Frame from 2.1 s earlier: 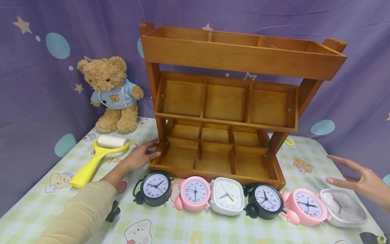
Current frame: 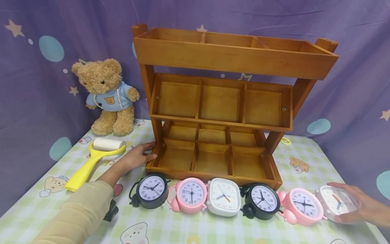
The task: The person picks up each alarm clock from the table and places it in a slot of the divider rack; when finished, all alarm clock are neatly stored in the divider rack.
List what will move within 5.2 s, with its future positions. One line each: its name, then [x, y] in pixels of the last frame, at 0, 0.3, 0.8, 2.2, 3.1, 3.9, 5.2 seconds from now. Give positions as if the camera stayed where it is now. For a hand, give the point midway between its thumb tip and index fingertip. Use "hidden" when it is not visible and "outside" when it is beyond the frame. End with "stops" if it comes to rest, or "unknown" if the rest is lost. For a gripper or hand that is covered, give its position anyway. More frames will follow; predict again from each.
white square alarm clock: [337, 202] [340, 197] [337, 183] [270, 160] [211, 152] [182, 148] [173, 154]
right hand: [326, 197] [329, 190] [325, 176] [261, 159] [204, 151] [174, 146] [164, 154]

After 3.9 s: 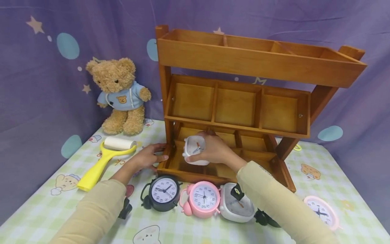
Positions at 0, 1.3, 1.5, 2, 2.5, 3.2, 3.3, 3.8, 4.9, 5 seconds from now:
white square alarm clock: [196, 150] [185, 156] stops
right hand: [187, 148] [176, 155] [175, 156] [176, 156] [179, 148] [191, 147] [193, 148] [207, 149] [263, 155] [266, 156]

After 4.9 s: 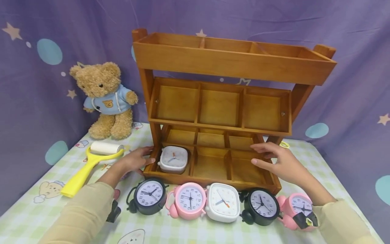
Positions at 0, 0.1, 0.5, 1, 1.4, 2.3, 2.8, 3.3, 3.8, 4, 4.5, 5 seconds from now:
pink twin-bell alarm clock: [300, 209] [300, 209] [300, 209] [300, 209] [300, 209] [303, 211] [304, 211] [314, 202] [308, 189] [299, 183] [273, 168] [252, 161]
right hand: [247, 154] [250, 155] [271, 166] [288, 181] [298, 195] [295, 206] [296, 207] [306, 198] [300, 184] [291, 180] [267, 165] [247, 159]

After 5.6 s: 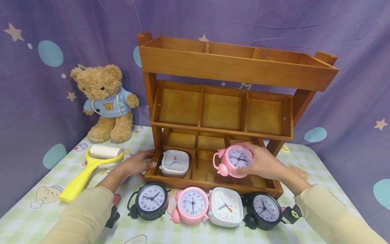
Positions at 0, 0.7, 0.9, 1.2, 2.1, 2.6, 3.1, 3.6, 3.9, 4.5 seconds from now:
pink twin-bell alarm clock: [236, 161] [221, 161] [219, 161] [215, 162] [213, 166] [213, 168] stops
right hand: [229, 159] [213, 161] [211, 161] [208, 162] [207, 167] [207, 168] [211, 161] [220, 160] [229, 161] [249, 168]

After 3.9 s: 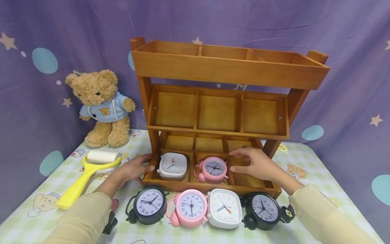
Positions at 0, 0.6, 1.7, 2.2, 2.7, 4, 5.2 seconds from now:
black twin-bell alarm clock: [263, 210] [263, 210] [263, 210] [263, 210] [262, 210] [267, 210] [263, 169]
right hand: [226, 162] [247, 168] [271, 195] [267, 205] [264, 209] [265, 207] [264, 167]

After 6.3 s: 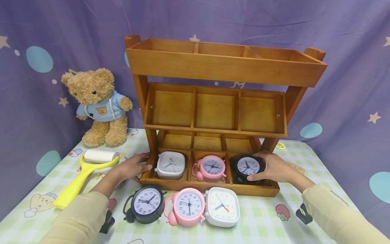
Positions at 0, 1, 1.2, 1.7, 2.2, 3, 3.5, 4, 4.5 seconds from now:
right hand: [245, 167] [245, 169] [246, 166] [243, 170] [234, 187] [228, 203] [224, 208] [224, 211] [222, 211]

